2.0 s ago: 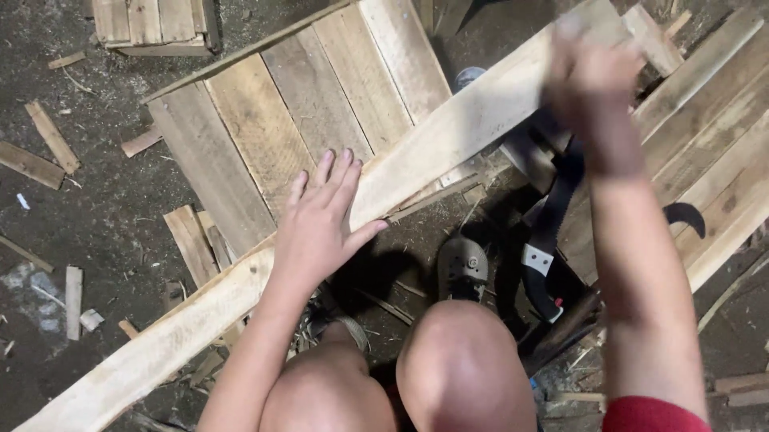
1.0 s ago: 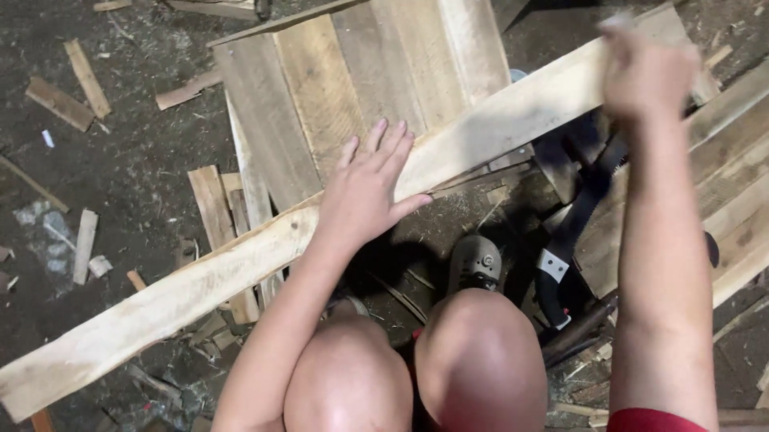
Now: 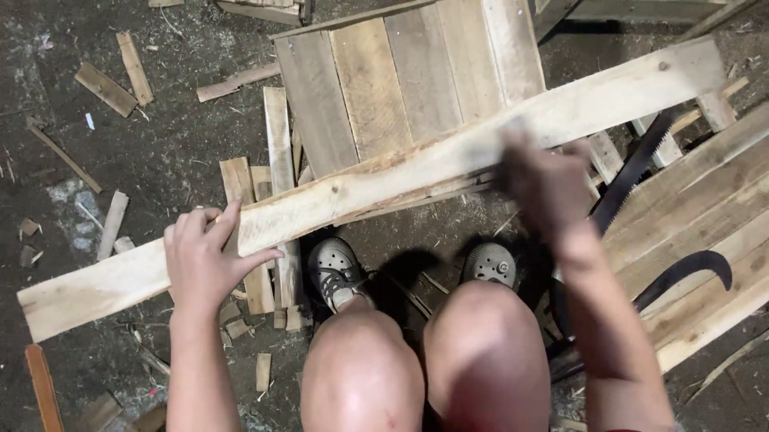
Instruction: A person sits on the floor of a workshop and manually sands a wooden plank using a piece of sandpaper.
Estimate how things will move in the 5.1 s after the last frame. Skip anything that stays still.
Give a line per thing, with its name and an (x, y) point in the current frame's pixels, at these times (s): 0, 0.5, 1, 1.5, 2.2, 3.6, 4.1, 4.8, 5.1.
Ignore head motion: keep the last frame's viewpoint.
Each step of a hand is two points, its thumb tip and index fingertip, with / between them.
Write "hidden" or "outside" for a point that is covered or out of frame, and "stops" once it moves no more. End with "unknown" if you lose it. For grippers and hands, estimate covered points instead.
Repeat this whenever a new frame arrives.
long pale wooden plank: (373, 184) (372, 182) (380, 178) (383, 178) (393, 177) (420, 164) (470, 149) (476, 148) (477, 143)
small gray sandpaper piece: (514, 128) (510, 148) (541, 133) (530, 136) (537, 123) (589, 75) (461, 140) (465, 152) (550, 132)
left hand: (281, 250)/(242, 198) (281, 253)/(245, 197) (276, 255)/(250, 202) (271, 256)/(251, 210) (285, 247)/(255, 207) (330, 244)/(285, 191) (361, 223)/(337, 172) (357, 208)/(340, 170) (358, 208)/(340, 169)
right hand: (521, 148)/(519, 129) (516, 170)/(505, 149) (545, 159)/(538, 135) (523, 154)/(516, 133) (540, 135)/(534, 129) (582, 93)/(575, 86) (459, 167)/(450, 146) (474, 173)/(467, 150) (540, 148)/(533, 131)

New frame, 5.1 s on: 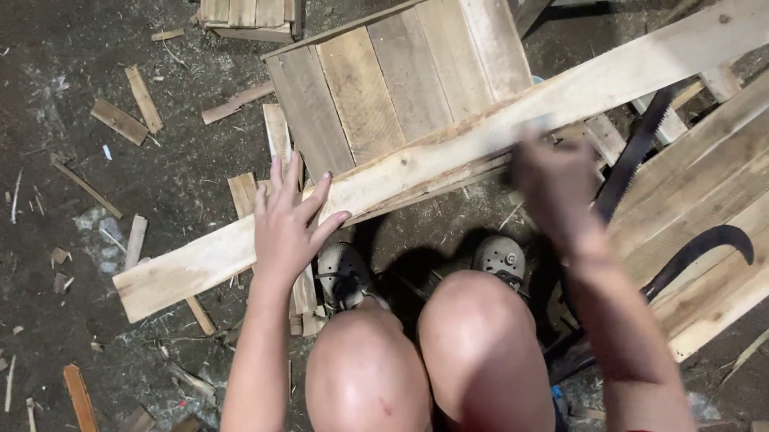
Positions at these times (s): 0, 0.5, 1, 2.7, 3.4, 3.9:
long pale wooden plank: (460, 145) (459, 145) (456, 145) (461, 147) (493, 139) (515, 130)
small gray sandpaper piece: (532, 128) (505, 147) (475, 130) (445, 144) (582, 116) (440, 153)
left hand: (350, 217)/(330, 180) (349, 216)/(329, 180) (347, 215)/(330, 179) (355, 214)/(332, 176) (304, 269)/(272, 209) (319, 249)/(295, 202)
right hand: (525, 145)/(516, 128) (501, 167)/(500, 139) (467, 144)/(468, 169) (445, 146)/(459, 150) (588, 142)/(579, 129) (448, 166)/(447, 168)

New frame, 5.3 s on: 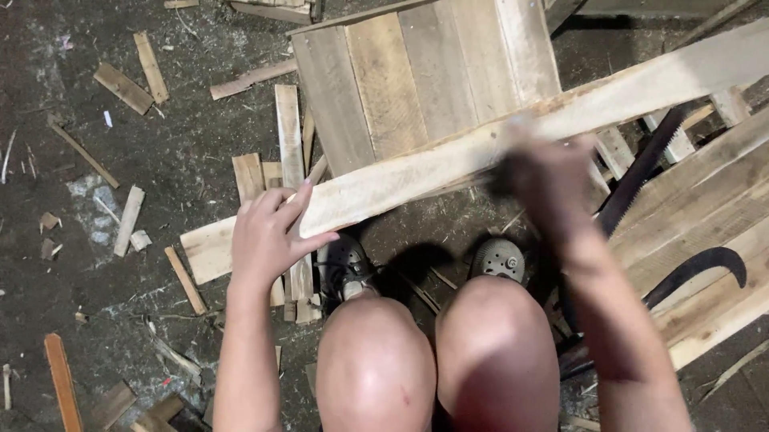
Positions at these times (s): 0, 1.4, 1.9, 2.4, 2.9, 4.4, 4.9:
long pale wooden plank: (537, 126) (539, 121) (538, 120) (538, 119) (568, 98) (552, 100) (559, 98)
small gray sandpaper piece: (518, 125) (455, 165) (471, 167) (511, 147) (613, 112) (526, 87) (503, 96)
left hand: (334, 235)/(312, 185) (328, 236)/(317, 195) (327, 235)/(317, 198) (329, 235)/(317, 196) (383, 219)/(355, 170) (277, 214)/(289, 210) (284, 204)/(297, 203)
right hand: (517, 142)/(510, 132) (455, 191)/(458, 195) (477, 183)/(466, 163) (512, 169)/(499, 150) (605, 141)/(605, 112) (507, 103)/(521, 118) (493, 106)/(489, 103)

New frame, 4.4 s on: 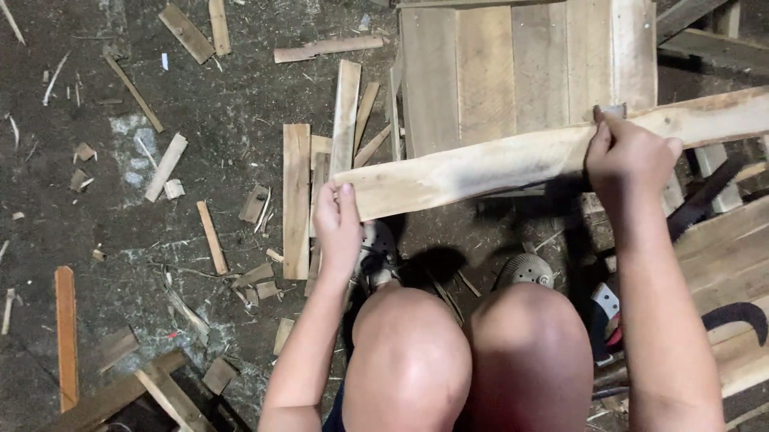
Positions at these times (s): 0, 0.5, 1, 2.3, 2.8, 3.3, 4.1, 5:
long pale wooden plank: (661, 127) (667, 127) (658, 128) (657, 131) (674, 123) (675, 118) (690, 126) (694, 127)
small gray sandpaper piece: (612, 112) (592, 115) (413, 140) (366, 155) (355, 157) (641, 143) (530, 177) (756, 132)
left hand: (343, 187)/(352, 186) (351, 179)/(361, 181) (336, 180)/(347, 167) (349, 186)/(354, 167) (353, 185)/(358, 167) (349, 182)/(361, 164) (334, 180)/(338, 166) (354, 186)/(354, 166)
right hand: (588, 124)/(597, 142) (579, 123)/(574, 120) (409, 162)/(405, 143) (383, 185)/(367, 165) (367, 177)/(355, 167) (634, 163)/(623, 150) (535, 182)/(547, 195) (746, 150)/(745, 133)

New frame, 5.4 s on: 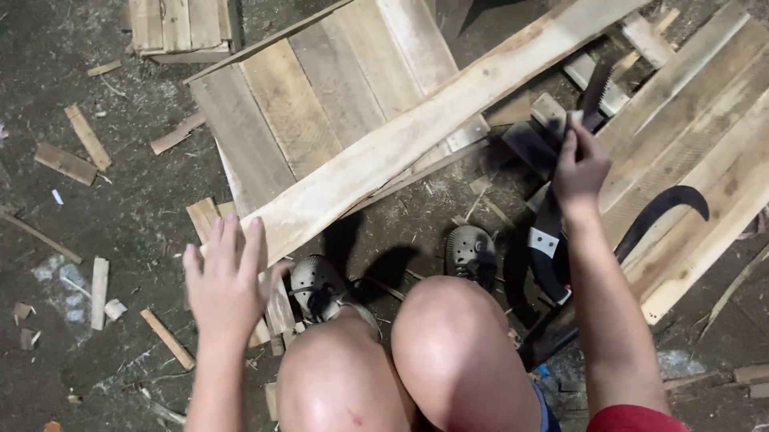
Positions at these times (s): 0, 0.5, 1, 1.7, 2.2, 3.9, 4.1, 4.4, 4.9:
long pale wooden plank: (493, 77) (371, 157) (210, 265) (143, 310) (206, 244) (246, 191) stops
small gray sandpaper piece: (576, 119) (580, 148) (536, 148) (521, 175) (510, 191) hidden hidden hidden hidden
short tan wooden board: (511, 110) (511, 110) (511, 110) hidden hidden (495, 82) (519, 79) (551, 44) (550, 44)
slatted wooden crate: (336, 102) (336, 102) (336, 102) (336, 102) (336, 102) (336, 102) (336, 102) (336, 102) (347, 83)
left hand: (294, 264)/(259, 220) (103, 398)/(91, 367) outside outside (269, 431)/(255, 401) unknown
right hand: (569, 135)/(569, 120) (581, 169)/(581, 155) (540, 162)/(538, 151) (527, 185)/(525, 176) (514, 199)/(514, 189) (503, 78)/(511, 72) (542, 68)/(546, 55) (618, 38)/(613, 28) (631, 25)/(614, 38)

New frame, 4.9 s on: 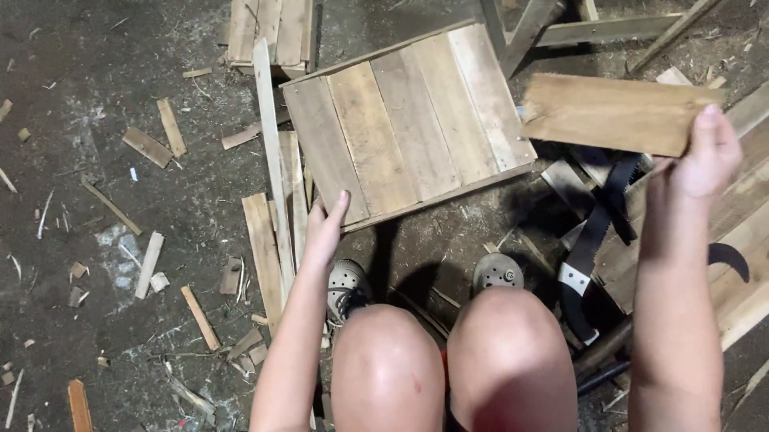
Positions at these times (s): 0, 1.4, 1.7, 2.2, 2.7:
short tan wooden board: (619, 114) (472, 180) (586, 143) (473, 174) (473, 173)
slatted wooden crate: (408, 126) (383, 162) (390, 164) stops
black hand saw: (597, 224) (597, 224) (597, 224) (597, 224) (598, 246)
left hand: (343, 197)/(338, 195) (310, 248)/(283, 242) (382, 272)/(357, 213) (432, 158)/(422, 124) (507, 197)/(499, 153)
right hand: (712, 109)/(691, 118) (522, 164)/(530, 162) (607, 147)/(618, 146) (406, 255)/(409, 199) (581, 299)/(589, 295)

